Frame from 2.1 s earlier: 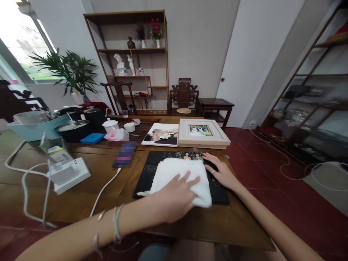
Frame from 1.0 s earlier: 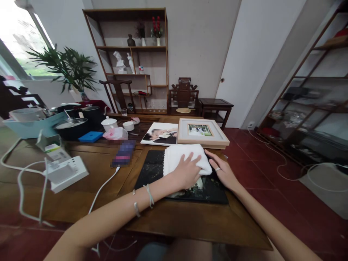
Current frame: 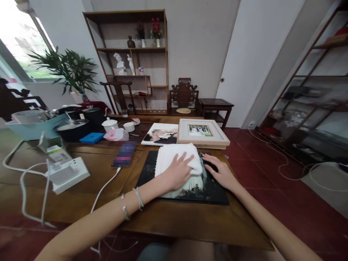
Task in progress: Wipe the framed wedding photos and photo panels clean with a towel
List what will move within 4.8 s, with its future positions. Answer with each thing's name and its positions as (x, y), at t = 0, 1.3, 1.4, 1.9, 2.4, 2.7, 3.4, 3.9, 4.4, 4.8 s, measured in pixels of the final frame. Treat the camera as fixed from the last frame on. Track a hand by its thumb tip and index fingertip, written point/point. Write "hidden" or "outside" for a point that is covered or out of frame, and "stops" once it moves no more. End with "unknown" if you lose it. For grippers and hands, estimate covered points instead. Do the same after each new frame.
folded white towel: (177, 159) (177, 175) (175, 161) (175, 185) (168, 157) (168, 171) (168, 156) (150, 172) (148, 158) (146, 164)
left hand: (191, 175)/(193, 173) (189, 198)/(191, 196) (186, 180)/(190, 178) (186, 213)/(185, 212) (180, 173)/(182, 172) (179, 192)/(180, 193) (180, 172)/(181, 171) (161, 189)/(165, 191) (160, 170)/(162, 172) (156, 179)/(160, 180)
right hand: (206, 165)/(200, 159) (206, 166)/(200, 159) (206, 165)/(200, 159) (206, 165)/(200, 159) (206, 165)/(201, 159) (206, 165)/(201, 159) (206, 165)/(201, 159) (206, 165)/(201, 159) (203, 168)/(198, 159) (167, 203)/(169, 174)

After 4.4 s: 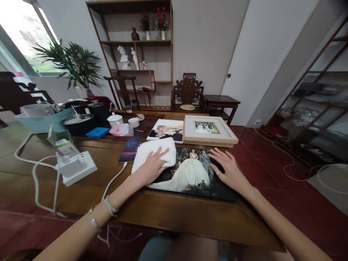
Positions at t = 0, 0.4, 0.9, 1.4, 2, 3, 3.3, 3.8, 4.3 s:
folded white towel: (154, 154) (152, 159) (126, 185) (120, 185) (119, 184) (121, 182) (124, 181) (162, 185) (162, 183)
dark wedding photo panel with white back and stand: (189, 172) (189, 172) (189, 171) (190, 173) (191, 172) (186, 150) (232, 127) (212, 162) (205, 176)
left hand: (166, 166)/(168, 168) (163, 175)/(166, 176) (121, 183)/(120, 197) (110, 180)/(113, 193) (106, 180)/(110, 192) (109, 181)/(112, 193) (123, 182)/(112, 204) (178, 205)/(185, 182) (176, 213)/(183, 200)
right hand: (210, 166)/(205, 156) (174, 199)/(175, 170) (175, 196)/(174, 173) (185, 196)/(166, 200) (187, 198)/(173, 199) (207, 167)/(194, 151) (232, 139)/(250, 123) (226, 168)/(237, 161) (215, 180)/(219, 173)

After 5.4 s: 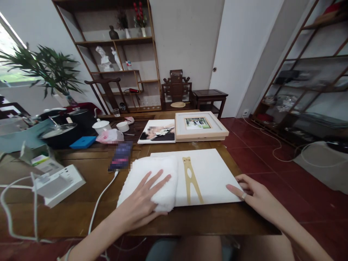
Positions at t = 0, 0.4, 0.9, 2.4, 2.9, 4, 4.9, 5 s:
folded white towel: (150, 182) (149, 180) (147, 179) (157, 167) (159, 185) (157, 196) (174, 181) (174, 168)
left hand: (161, 207)/(155, 211) (162, 202)/(157, 210) (147, 196)/(154, 201) (166, 184)/(172, 181) (161, 210)/(168, 213) (160, 225)/(169, 226) (184, 205)/(193, 203) (186, 187)/(194, 184)
right hand: (230, 187)/(232, 185) (228, 186)/(235, 189) (211, 170)/(208, 160) (208, 170)/(204, 161) stops

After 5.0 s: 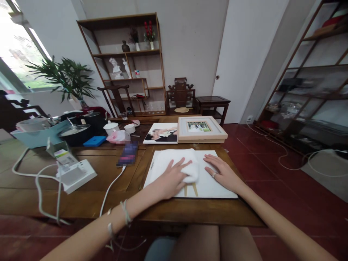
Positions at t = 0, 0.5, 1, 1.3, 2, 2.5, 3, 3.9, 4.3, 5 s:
folded white towel: (175, 165) (180, 159) (187, 162) (190, 164) (194, 157) (196, 195) (189, 163) (186, 159) (188, 182) (182, 191)
left hand: (185, 182)/(193, 181) (192, 174)/(196, 172) (200, 177)/(202, 173) (201, 181)/(203, 178) (206, 170)/(208, 168) (213, 219)/(213, 214) (202, 180)/(203, 177) (196, 173)/(201, 169) (198, 199)/(202, 196) (199, 222)/(198, 214)
right hand: (206, 168)/(202, 159) (206, 167)/(202, 159) (212, 164)/(205, 158) (213, 165)/(205, 157) (214, 159)/(210, 151) (210, 163)/(204, 157) stops

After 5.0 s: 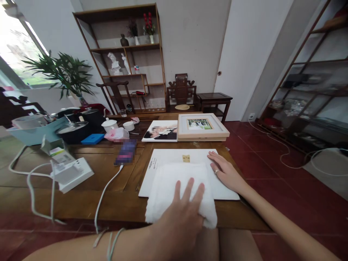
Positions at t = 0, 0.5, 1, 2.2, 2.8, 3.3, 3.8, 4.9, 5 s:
folded white towel: (181, 191) (176, 151) (161, 165) (155, 185) (155, 167) (155, 171) (153, 175) (157, 187) (158, 178)
left hand: (199, 225)/(197, 215) (188, 160)/(189, 159) (165, 183)/(171, 183) (158, 209)/(163, 212) (164, 185)/(167, 187) (163, 190)/(168, 190) (164, 194)/(167, 195) (170, 212)/(170, 212) (170, 200)/(172, 200)

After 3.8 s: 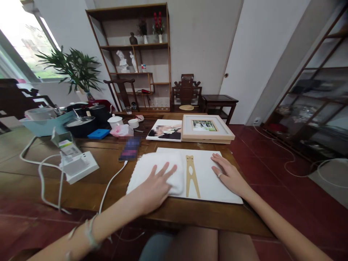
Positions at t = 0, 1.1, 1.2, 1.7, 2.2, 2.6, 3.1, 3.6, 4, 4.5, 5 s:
folded white towel: (157, 173) (160, 185) (161, 175) (176, 158) (176, 174) (183, 150) (193, 189) (192, 157) (197, 186) (199, 156) (202, 194)
left hand: (167, 192)/(170, 193) (172, 210)/(172, 210) (173, 198)/(174, 198) (194, 173)/(196, 171) (191, 194)/(195, 191) (204, 161)/(201, 159) (212, 213)/(210, 206) (208, 172)/(206, 168) (216, 210)/(213, 201) (218, 172)/(215, 167) (225, 221)/(221, 214)
right hand: (213, 167)/(209, 158) (213, 167)/(209, 158) (213, 167)/(209, 158) (213, 167)/(209, 158) (213, 167)/(209, 158) (213, 167)/(209, 157) (217, 166)/(209, 158) (217, 166)/(210, 156) (217, 167)/(209, 157) (223, 160)/(215, 151) (216, 162)/(210, 156)

